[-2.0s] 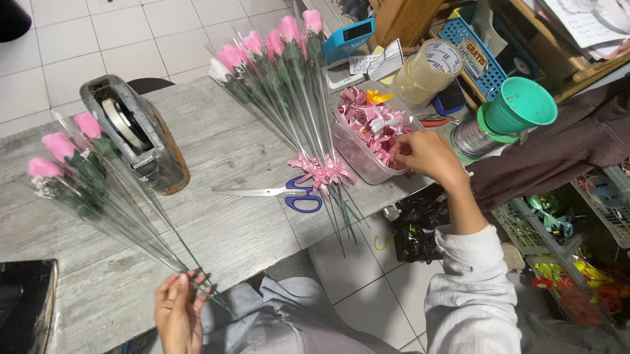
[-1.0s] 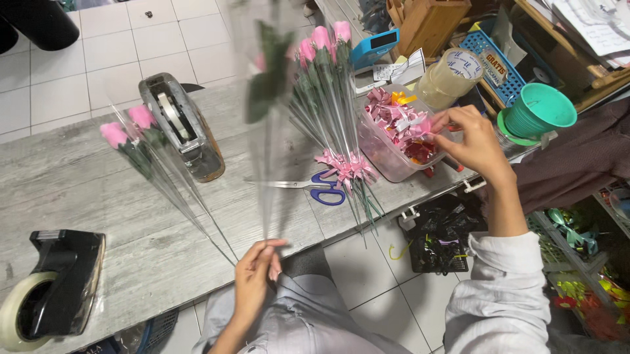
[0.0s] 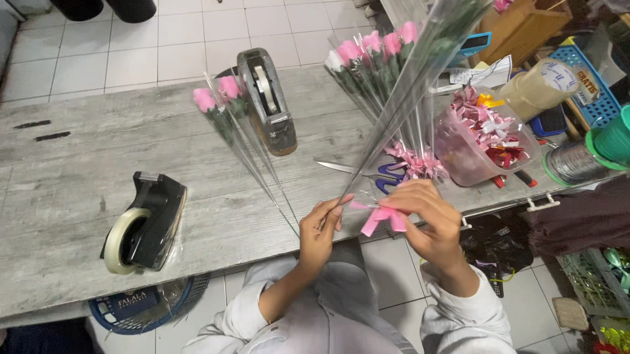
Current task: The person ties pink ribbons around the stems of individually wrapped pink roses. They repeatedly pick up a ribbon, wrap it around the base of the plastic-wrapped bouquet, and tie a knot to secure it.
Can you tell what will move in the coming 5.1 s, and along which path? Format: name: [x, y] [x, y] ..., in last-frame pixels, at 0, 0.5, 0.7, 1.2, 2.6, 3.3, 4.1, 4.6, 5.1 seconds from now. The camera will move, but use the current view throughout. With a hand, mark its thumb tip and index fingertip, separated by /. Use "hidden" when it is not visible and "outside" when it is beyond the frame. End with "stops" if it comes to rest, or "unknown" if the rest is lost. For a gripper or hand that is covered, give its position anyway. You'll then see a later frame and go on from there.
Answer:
pink rose in clear wrap: [406, 96] [368, 105] [368, 105] [394, 111] [438, 119] [444, 104] [471, 166] [380, 90] [443, 132]
pink ribbon bow: [383, 216] [341, 217] [331, 217] [305, 223] [312, 228] [313, 226] [316, 235] [316, 226] [320, 231]
left hand: [340, 208]/[348, 196] [315, 215]/[328, 205] [313, 217]/[326, 208] [312, 227]/[323, 243] [318, 227]/[325, 235] [319, 225]/[318, 229] [321, 234]/[320, 238] [319, 223]/[320, 232] [326, 232]/[325, 241]
right hand: [386, 211]/[381, 205] [338, 222]/[341, 220] [337, 222]/[341, 219] [317, 222]/[319, 227] [323, 229]/[316, 219] [319, 231]/[318, 224] [321, 235]/[322, 236] [334, 231]/[327, 225] [326, 235]/[327, 232]

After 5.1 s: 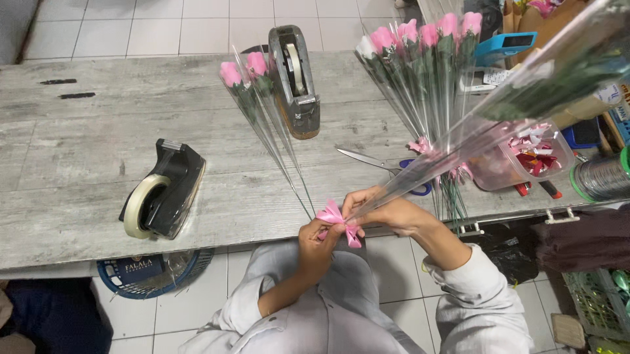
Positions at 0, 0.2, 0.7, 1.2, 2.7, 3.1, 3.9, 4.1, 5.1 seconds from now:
pink rose in clear wrap: [482, 133] [483, 149] [406, 110] [457, 144] [453, 104] [463, 131] [450, 113] [438, 105] [441, 91]
pink ribbon bow: [340, 221] [345, 222] [342, 219] [338, 223] [342, 225] [341, 228] [353, 227] [365, 220] [441, 157]
left hand: [344, 223]/[342, 232] [349, 226]/[345, 234] [343, 216]/[344, 229] [342, 220]/[340, 232] [345, 226]/[346, 238] [346, 230]/[352, 227] [354, 231]/[359, 237] [366, 231]/[368, 236] [303, 219]/[291, 224]
right hand: [347, 225]/[347, 223] [351, 228]/[351, 222] [355, 227]/[349, 221] [342, 221]/[345, 221] [346, 231]/[353, 229] [350, 235]/[350, 235] [361, 232]/[363, 227] [377, 222]/[378, 216] [446, 155]/[449, 154]

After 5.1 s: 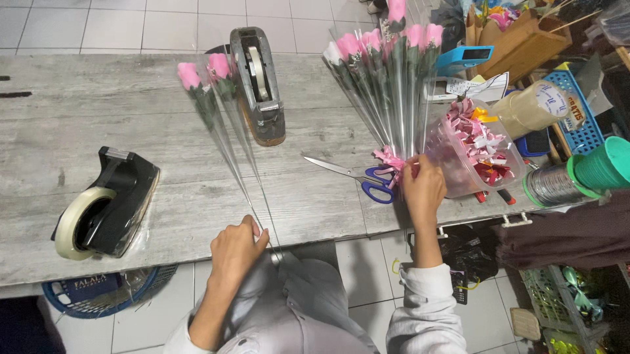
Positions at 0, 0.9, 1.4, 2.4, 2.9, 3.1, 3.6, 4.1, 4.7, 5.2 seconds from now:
pink rose in clear wrap: [222, 152] [225, 143] [213, 139] [313, 93] [341, 97] [365, 104] [377, 106] stops
left hand: [267, 234]/[254, 239] [227, 241]/[212, 220] [252, 243]/[247, 233] [308, 244]/[307, 240] [323, 244]/[322, 239] [340, 247]/[339, 244] [343, 248]/[341, 249] stops
right hand: [409, 167]/[412, 166] [480, 170]/[474, 165] [468, 143]/[467, 124] [515, 148]/[518, 147] [482, 174]/[480, 173] [488, 174]/[479, 175] [489, 178]/[467, 183] [513, 166]/[501, 167] [498, 130]/[494, 129] [512, 127]/[505, 120]

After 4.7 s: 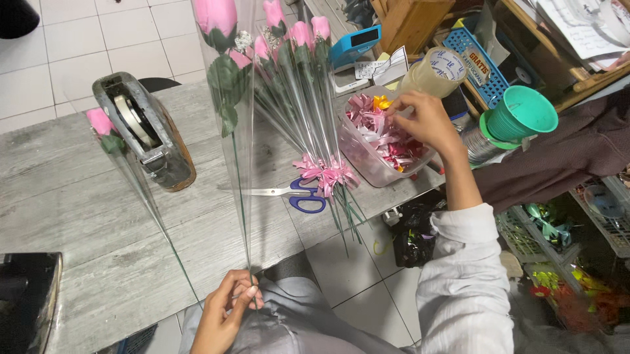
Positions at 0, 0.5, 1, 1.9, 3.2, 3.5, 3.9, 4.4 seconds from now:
pink rose in clear wrap: [234, 138] [233, 138] [237, 137] [223, 141] [237, 135] [217, 136] [233, 149] [288, 171]
pink ribbon bow: hidden [390, 113] [405, 130] [239, 277] [228, 270] [222, 264] [198, 283] [201, 290]
left hand: [254, 289]/[257, 287] [255, 288]/[259, 287] [259, 284]/[261, 282] [235, 263]/[233, 264] [208, 273]/[218, 266] [203, 279]/[212, 273] [204, 285]/[208, 282] [206, 282]/[205, 292]
right hand: [391, 117]/[387, 116] [401, 111]/[395, 105] [410, 134]/[410, 127] [231, 278]/[226, 283] [234, 269]/[231, 264] [222, 266]/[220, 254] [206, 277]/[207, 270] [211, 285]/[215, 291]

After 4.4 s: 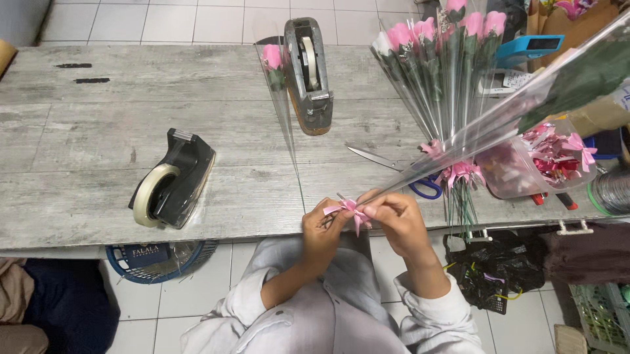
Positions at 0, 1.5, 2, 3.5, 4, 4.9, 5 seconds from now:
pink rose in clear wrap: [487, 128] [506, 191] [516, 183] [427, 107] [471, 119] [411, 104] [435, 111]
pink ribbon bow: [350, 210] [357, 220] [359, 217] [340, 202] [343, 207] [336, 208] [337, 209]
left hand: [354, 206]/[350, 215] [367, 218]/[361, 228] [371, 217]/[367, 226] [342, 200]/[341, 214] [345, 204]/[345, 215] stops
right hand: [366, 208]/[365, 215] [370, 220]/[362, 217] [367, 221]/[370, 218] [350, 210]/[352, 214] [350, 210]/[347, 211] stops

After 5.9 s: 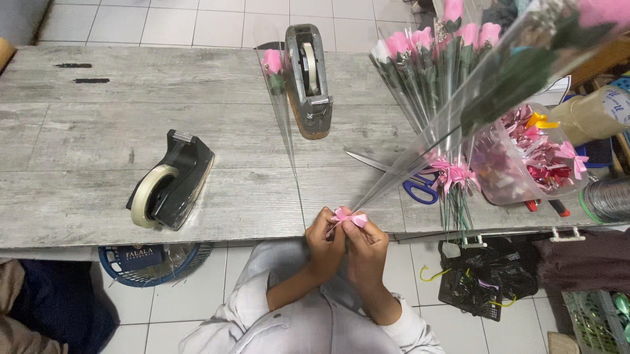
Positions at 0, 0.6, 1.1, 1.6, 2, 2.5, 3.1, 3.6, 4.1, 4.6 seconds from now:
pink rose in clear wrap: [458, 123] [482, 88] [431, 112] [417, 122] [405, 123] stops
pink rose in clear wrap: [286, 133] [286, 133] [274, 136] [240, 109] [347, 82] [473, 131] [494, 142] [486, 141] stops
pink ribbon bow: [348, 218] [476, 177] [459, 178] [451, 187] [429, 186] [432, 190] stops
left hand: [341, 217]/[336, 231] [310, 192]/[291, 187] [274, 199]/[280, 191] [292, 200]/[293, 198] [359, 212]/[359, 209] [395, 217]/[401, 222] [405, 218]/[411, 225] stops
right hand: [352, 213]/[352, 209] [468, 176]/[474, 171] [463, 180]/[467, 179] [458, 181]/[458, 189] [431, 184]/[437, 186] [606, 157]/[604, 148] [586, 163]/[583, 138] [554, 171]/[543, 170] [558, 188]/[552, 194] [560, 180]/[558, 182]

